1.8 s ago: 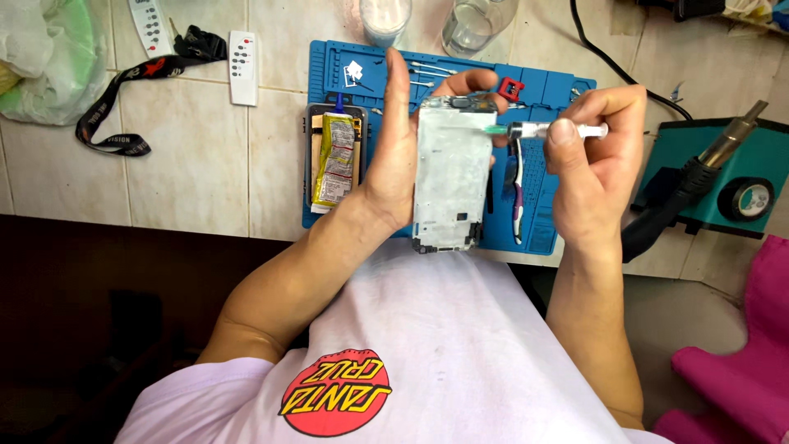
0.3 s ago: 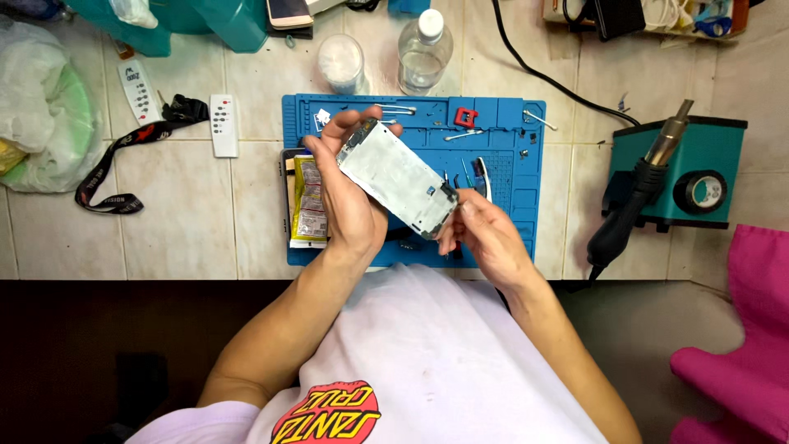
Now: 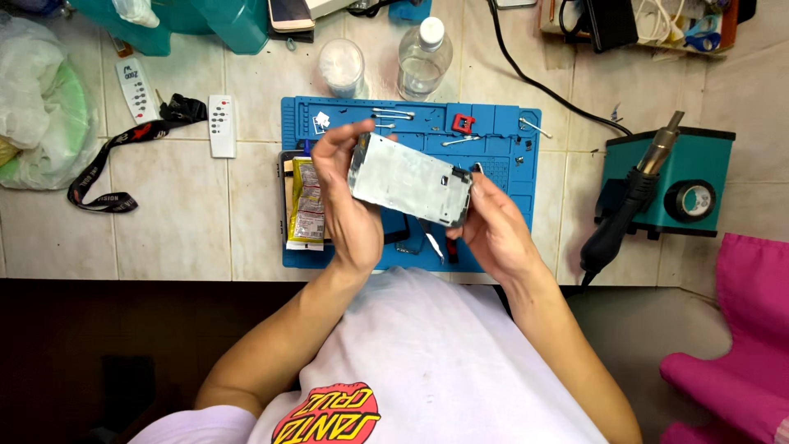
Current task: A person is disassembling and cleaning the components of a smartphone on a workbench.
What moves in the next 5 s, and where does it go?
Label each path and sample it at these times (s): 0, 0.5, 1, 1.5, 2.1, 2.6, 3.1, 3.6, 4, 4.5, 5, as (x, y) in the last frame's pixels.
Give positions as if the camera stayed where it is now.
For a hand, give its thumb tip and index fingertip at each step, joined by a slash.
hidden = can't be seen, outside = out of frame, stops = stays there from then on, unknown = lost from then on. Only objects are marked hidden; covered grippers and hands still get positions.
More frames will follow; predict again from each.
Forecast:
silver smartphone mid-frame: (411, 180) (443, 215) (444, 203) (431, 185) (452, 176) (447, 179) (456, 185) (471, 180) (484, 190) (480, 191) (473, 184)
purple and white toothbrush: (480, 171) (480, 171) (480, 171) (480, 171) (519, 233) (578, 232) (670, 270) (693, 278) (683, 257) (669, 233) (722, 252)
left hand: (315, 171)/(345, 133) (408, 185)/(447, 209) (419, 188)/(464, 221) (403, 173)/(461, 188) (420, 164)/(487, 158) (409, 163)/(474, 151) (429, 167)/(454, 110) (442, 158)/(500, 142) (458, 161)/(510, 146) (451, 152)/(499, 142) (442, 161)/(490, 148)
right hand: (475, 186)/(450, 180) (467, 156)/(454, 170) (489, 157)/(464, 159) (487, 219)/(500, 222) (486, 226)/(494, 225) (537, 216)/(547, 209) (556, 224)/(539, 205) (544, 232)/(531, 229) (542, 223)/(535, 221) (552, 207)/(546, 205) (543, 226)/(537, 226)

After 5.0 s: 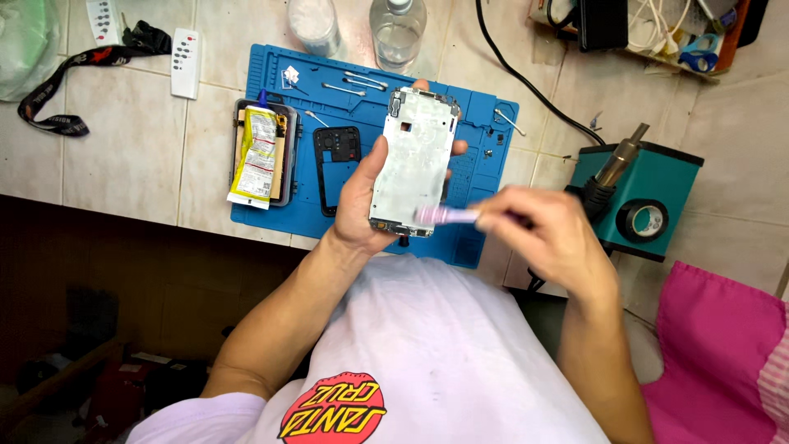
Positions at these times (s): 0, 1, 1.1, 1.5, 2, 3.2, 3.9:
silver smartphone mid-frame: (413, 162) (420, 175) (423, 181) (422, 178) (429, 187) (432, 179) (440, 194)
purple and white toothbrush: (476, 217) (494, 192) (512, 160) (506, 165) (504, 158) (458, 198) (472, 173)
left hand: (382, 130)/(438, 127) (394, 148)/(438, 113) (401, 154)/(431, 121) (396, 154)/(424, 117) (407, 171)/(442, 117) (395, 125)/(445, 118) (408, 137)/(451, 128)
right hand: (477, 217)/(473, 217) (491, 195)/(489, 193) (513, 166)/(511, 163) (506, 171)/(507, 169) (509, 164)/(508, 161) (469, 206)/(471, 197) (478, 182)/(484, 174)

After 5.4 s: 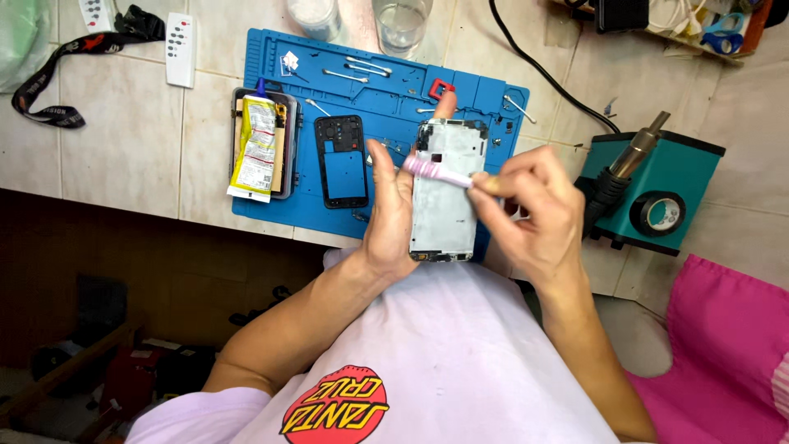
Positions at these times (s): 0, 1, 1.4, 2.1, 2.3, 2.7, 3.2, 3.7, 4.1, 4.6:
silver smartphone mid-frame: (446, 190) (449, 189) (444, 187) (452, 194) (455, 198) (464, 208) (470, 216) stops
purple and white toothbrush: (469, 183) (470, 190) (465, 198) (514, 155) (530, 149) (524, 152) (540, 178) (545, 181) (534, 192) (546, 177)
left hand: (360, 133)/(466, 116) (373, 142)/(453, 98) (358, 138)/(445, 94) (389, 144)/(458, 96) (412, 146)/(472, 107) (421, 156)/(469, 155) (442, 174)/(437, 181) (441, 168)/(442, 177) (441, 163)/(440, 177) (442, 167)/(438, 168)
right hand: (472, 185)/(479, 179) (476, 189)/(489, 191) (469, 204)/(477, 202) (518, 157)/(526, 159) (526, 160)/(541, 153) (503, 160)/(509, 153) (507, 162)/(513, 172) (515, 163)/(521, 172) (508, 165)/(515, 176) (519, 158)/(522, 169)

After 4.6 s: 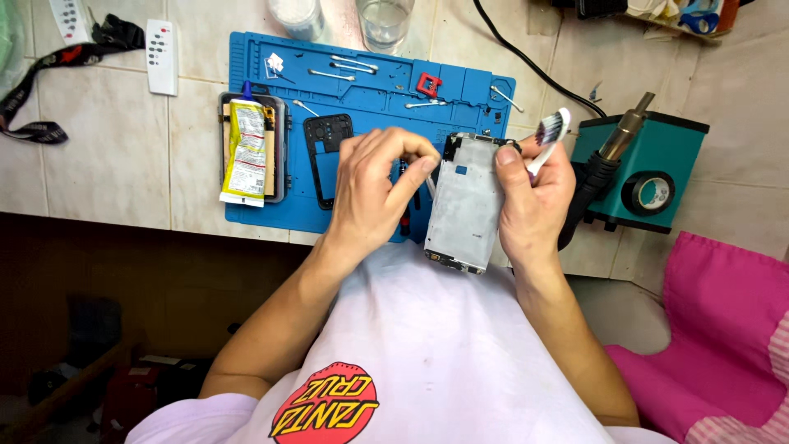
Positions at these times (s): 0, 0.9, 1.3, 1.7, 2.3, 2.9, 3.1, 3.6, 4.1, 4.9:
silver smartphone mid-frame: (467, 202) (425, 220) (412, 217) (419, 195) (392, 159) (361, 159) (357, 158) (342, 156) (334, 156) (316, 144)
purple and white toothbrush: (538, 164) (497, 192) (479, 181) (489, 168) (447, 203) (426, 209) (420, 213) (412, 215) (408, 215) (421, 182)
left hand: (436, 160)/(433, 161) (381, 157)/(376, 185) (382, 164)/(374, 190) (393, 202)/(378, 205) (358, 161)/(357, 175) (311, 84)/(411, 138) (306, 78)/(410, 132) (288, 85)/(381, 124) (276, 82)/(368, 115) (261, 76)/(352, 100)
right hand: (510, 148)/(514, 158) (474, 174)/(477, 183) (454, 169)/(451, 176) (478, 152)/(469, 165) (398, 210)/(429, 162) (380, 222)/(401, 172) (376, 230)/(393, 180) (376, 224)/(390, 176) (373, 226)/(384, 186) (402, 181)/(398, 171)

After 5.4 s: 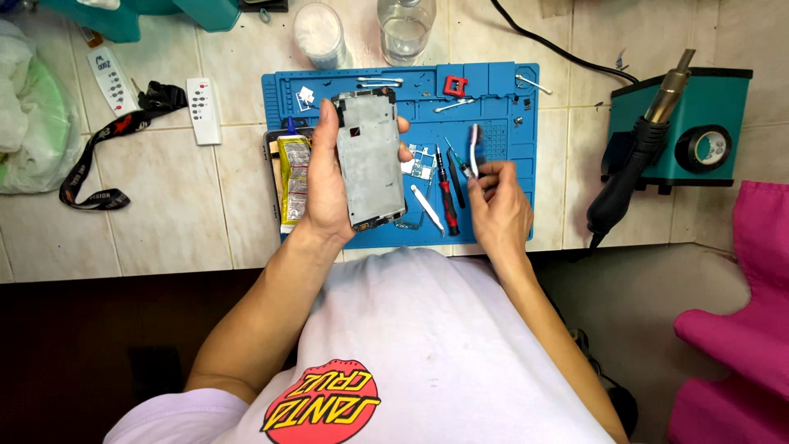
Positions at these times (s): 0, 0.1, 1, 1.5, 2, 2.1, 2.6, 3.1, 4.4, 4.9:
silver smartphone mid-frame: (369, 159) (365, 153) (380, 140) (355, 151) (348, 160) (344, 161) (337, 162) (335, 159) (338, 155) (341, 152)
syringe with green needle hub: (470, 174) (470, 174) (502, 186) (535, 199) (551, 216) (545, 229) (530, 238) (516, 238) (531, 227) (532, 231)
purple and white toothbrush: (476, 174) (477, 175) (460, 189) stops
left hand: (325, 108)/(390, 99) (314, 103)/(382, 92) (312, 69)/(417, 87) (283, 92)/(376, 91) (261, 91)/(389, 105) (253, 96)/(376, 98) (236, 105)/(366, 100) (235, 103)/(366, 100) (240, 98)/(371, 101) (245, 98)/(376, 98)
right hand: (473, 185)/(485, 173) (473, 182)/(485, 179) (501, 189)/(512, 183) (564, 201)/(559, 189) (574, 219)/(577, 212) (572, 237)/(571, 221) (554, 233)/(572, 230) (535, 235)/(558, 230) (554, 222)/(578, 220) (547, 233)/(579, 226)

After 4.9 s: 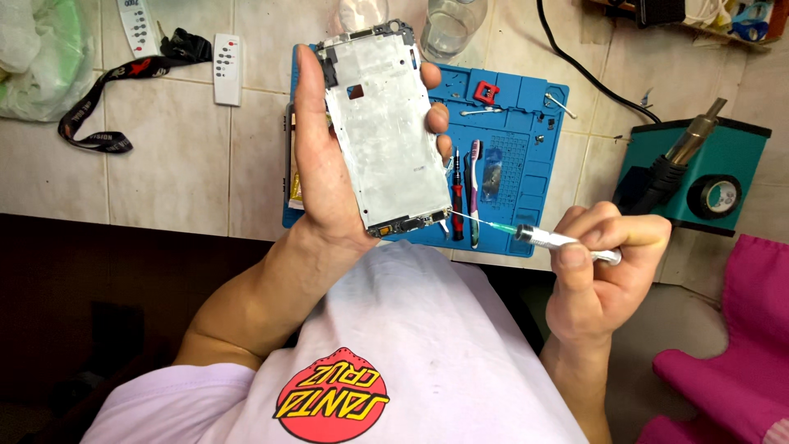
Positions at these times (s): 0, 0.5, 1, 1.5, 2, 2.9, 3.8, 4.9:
silver smartphone mid-frame: (385, 130) (396, 132) (397, 131) (399, 131) (400, 129) (435, 177) (445, 209) (454, 217)
syringe with green needle hub: (554, 242) (515, 248) (505, 246) (504, 244) (507, 244) (608, 213) (595, 200) (547, 185)
left hand: (299, 55)/(431, 81) (308, 69)/(431, 80) (315, 68)/(435, 79) (317, 70)/(436, 79) (318, 69)/(438, 79) (371, 91)/(495, 132) (398, 125)/(502, 127) (414, 136)/(511, 144)
right hand: (570, 246)/(599, 245) (532, 252)/(558, 247) (520, 249)/(546, 247) (518, 243)/(544, 243) (522, 244)/(548, 242) (640, 213)/(642, 219) (627, 203)/(637, 208) (570, 191)/(584, 186)

